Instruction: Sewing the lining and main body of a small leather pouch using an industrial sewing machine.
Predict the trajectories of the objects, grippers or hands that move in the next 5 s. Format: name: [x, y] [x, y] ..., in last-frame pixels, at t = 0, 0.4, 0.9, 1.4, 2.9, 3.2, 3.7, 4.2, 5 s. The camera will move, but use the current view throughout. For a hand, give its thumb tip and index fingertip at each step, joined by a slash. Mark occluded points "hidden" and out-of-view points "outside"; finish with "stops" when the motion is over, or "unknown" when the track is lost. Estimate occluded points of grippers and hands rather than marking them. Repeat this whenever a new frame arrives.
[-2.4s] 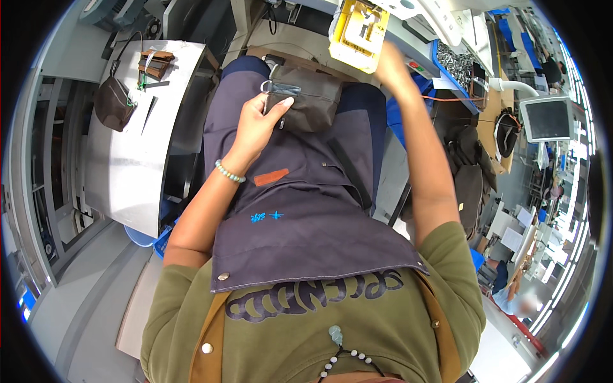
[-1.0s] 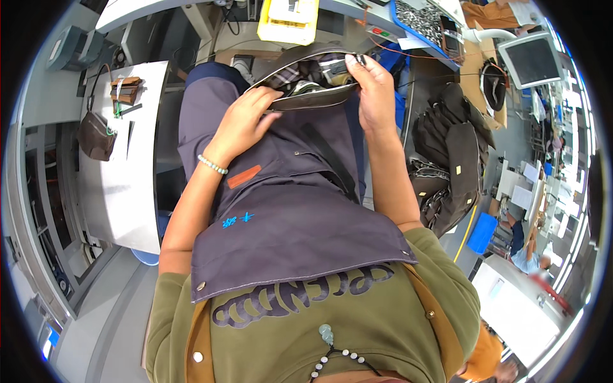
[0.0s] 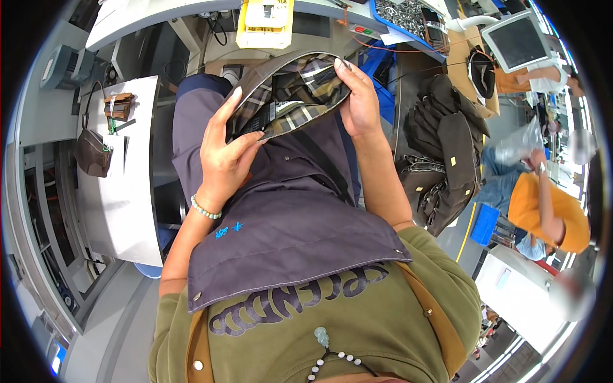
dark brown pouch with plaid lining: [287, 96] [286, 95] [284, 96] [279, 96] [232, 266] [239, 273] [238, 275] [230, 273] [217, 268]
dark brown pouch with plaid lining: [457, 148] [457, 148] [457, 148] [457, 148] [457, 148] [457, 148] [457, 148] [457, 148] [471, 128]
left hand: [261, 143]/[259, 135] [259, 143]/[256, 138] [264, 146]/[259, 140] [259, 141]/[253, 135] [243, 274]/[242, 274] [247, 263]/[246, 265] [245, 253]/[239, 251] [220, 216]/[222, 217] [219, 248]/[218, 252]
right hand: [341, 63]/[322, 62] [344, 61]/[323, 59] [335, 61]/[317, 63] [307, 77]/[309, 67] [287, 72]/[285, 75] [285, 76]/[283, 78] [291, 87]/[289, 88] [307, 93]/[304, 93] [468, 143]/[474, 134]

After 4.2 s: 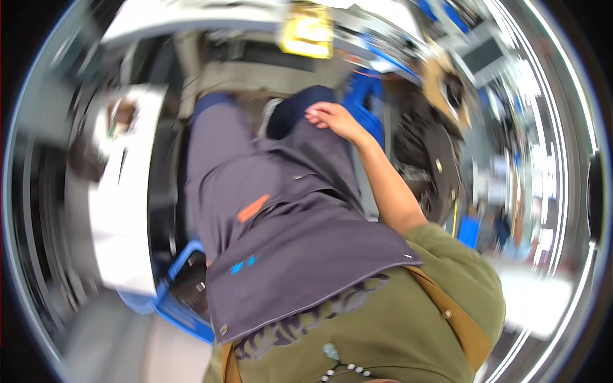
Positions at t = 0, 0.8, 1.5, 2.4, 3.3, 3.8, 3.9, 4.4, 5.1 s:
dark brown pouch with plaid lining: [225, 308] [211, 303] [237, 313] hidden hidden hidden hidden hidden hidden
dark brown pouch with plaid lining: [441, 158] [445, 141] hidden [465, 129] [265, 181] [275, 190] [281, 192] [269, 199] [266, 177]
left hand: [212, 248]/[214, 250] [213, 282]/[211, 286] [240, 280]/[240, 283] [157, 228]/[157, 223] [286, 143]/[258, 156] [331, 187]/[304, 168] [337, 192]/[311, 173] [322, 186]/[283, 162] [290, 106]/[277, 115]
right hand: [312, 112]/[307, 114] [446, 153]/[450, 144] [454, 133]/[465, 133] [475, 132]/[477, 134] [310, 149]/[302, 144] [318, 161]/[300, 150] [316, 192]/[304, 179] [270, 219]/[254, 216] [275, 175]/[258, 174]

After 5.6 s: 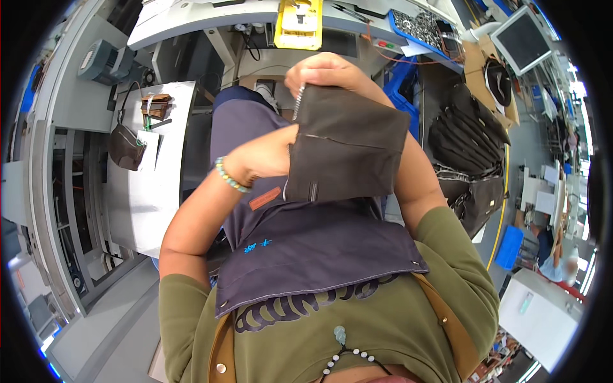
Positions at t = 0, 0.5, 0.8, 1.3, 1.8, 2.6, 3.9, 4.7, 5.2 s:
dark brown pouch with plaid lining: [345, 146] [329, 178] [283, 132] [261, 191] [265, 178] [282, 154] [250, 152] [255, 152] [268, 157]
left hand: [316, 164]/[335, 143] [325, 164]/[338, 164] [247, 101]/[245, 116] [302, 154]/[273, 143] [292, 160]/[259, 145] [241, 102]/[232, 128] [200, 102]/[211, 117] [229, 100]/[238, 125] [253, 108]/[250, 130]
right hand: [299, 78]/[309, 93] [265, 106]/[284, 120] [303, 80]/[303, 90] [277, 200]/[275, 204] [284, 194]/[288, 195] [305, 152]/[298, 137] [447, 50]/[451, 55] [446, 49]/[451, 53] [446, 46]/[452, 48]

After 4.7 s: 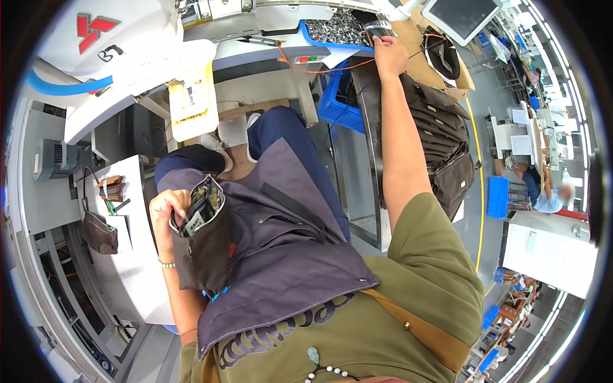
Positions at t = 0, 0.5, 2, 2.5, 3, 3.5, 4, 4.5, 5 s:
dark brown pouch with plaid lining: [203, 239] [215, 239] [225, 241] [222, 251] [224, 249] [222, 249] [225, 244] [224, 241] [224, 239]
short black strap: hidden [376, 31] [282, 169] [265, 246] [249, 162] [219, 168] [225, 160] [226, 160] hidden
small metal ring: hidden hidden [245, 135] [209, 181] [209, 179] [206, 177] [220, 162] [231, 155] hidden
left hand: [161, 203]/[180, 215] [184, 203]/[192, 216] [218, 173]/[227, 172] [200, 181]/[214, 184] [198, 179]/[214, 184] [198, 177]/[211, 184] [195, 175]/[209, 187] [199, 173]/[213, 184] [216, 194]/[206, 207]
right hand: [375, 39]/[382, 41] [375, 35]/[382, 36] [252, 135]/[252, 133] [231, 212]/[229, 210] [271, 142]/[259, 132] [236, 152]/[230, 149] [231, 153]/[223, 143] [232, 152]/[220, 146] [225, 9]/[215, 10]

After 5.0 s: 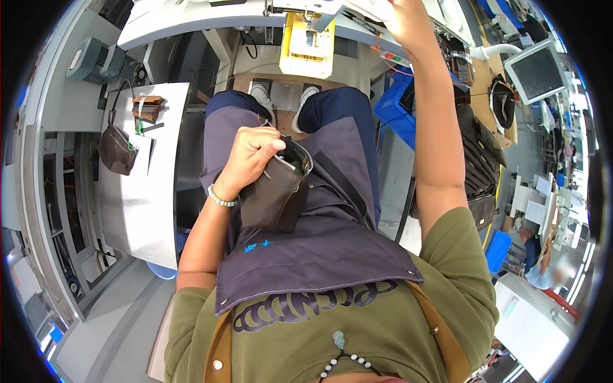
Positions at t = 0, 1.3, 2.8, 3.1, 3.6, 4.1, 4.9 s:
dark brown pouch with plaid lining: [276, 189] [302, 169] [314, 139] [313, 138] [317, 155] [349, 160] [329, 164]
left hand: [288, 141]/[267, 151] [330, 127]/[291, 118] [326, 100]/[304, 88] [324, 101]/[302, 95] [312, 120]/[285, 119] [313, 148]/[330, 149] [308, 133]/[320, 136]
right hand: outside outside [343, 52]/[333, 40] [331, 58]/[318, 43] [323, 77]/[309, 68] [339, 108]/[340, 117] [310, 111]/[329, 117]

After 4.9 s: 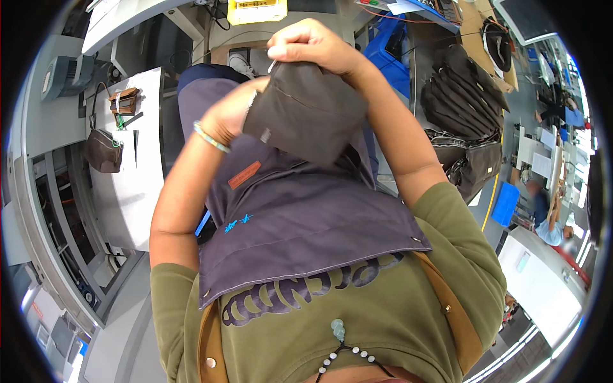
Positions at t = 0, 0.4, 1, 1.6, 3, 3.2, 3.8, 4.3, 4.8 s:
dark brown pouch with plaid lining: [306, 113] [245, 136] [248, 153] [270, 69] [258, 33] [257, 36] [256, 38] [259, 33] [255, 14]
left hand: [279, 84]/[294, 86] [273, 93]/[247, 90] [280, 106]/[259, 104] [230, 37]/[229, 49] [224, 2]/outside [215, 6]/outside [217, 8]/outside [225, 1]/outside [242, 89]/[241, 77]
right hand: [272, 58]/[296, 63] [273, 133]/[259, 130] [280, 163]/[283, 154] [300, 25]/[301, 35] outside outside outside outside [307, 38]/[290, 27]

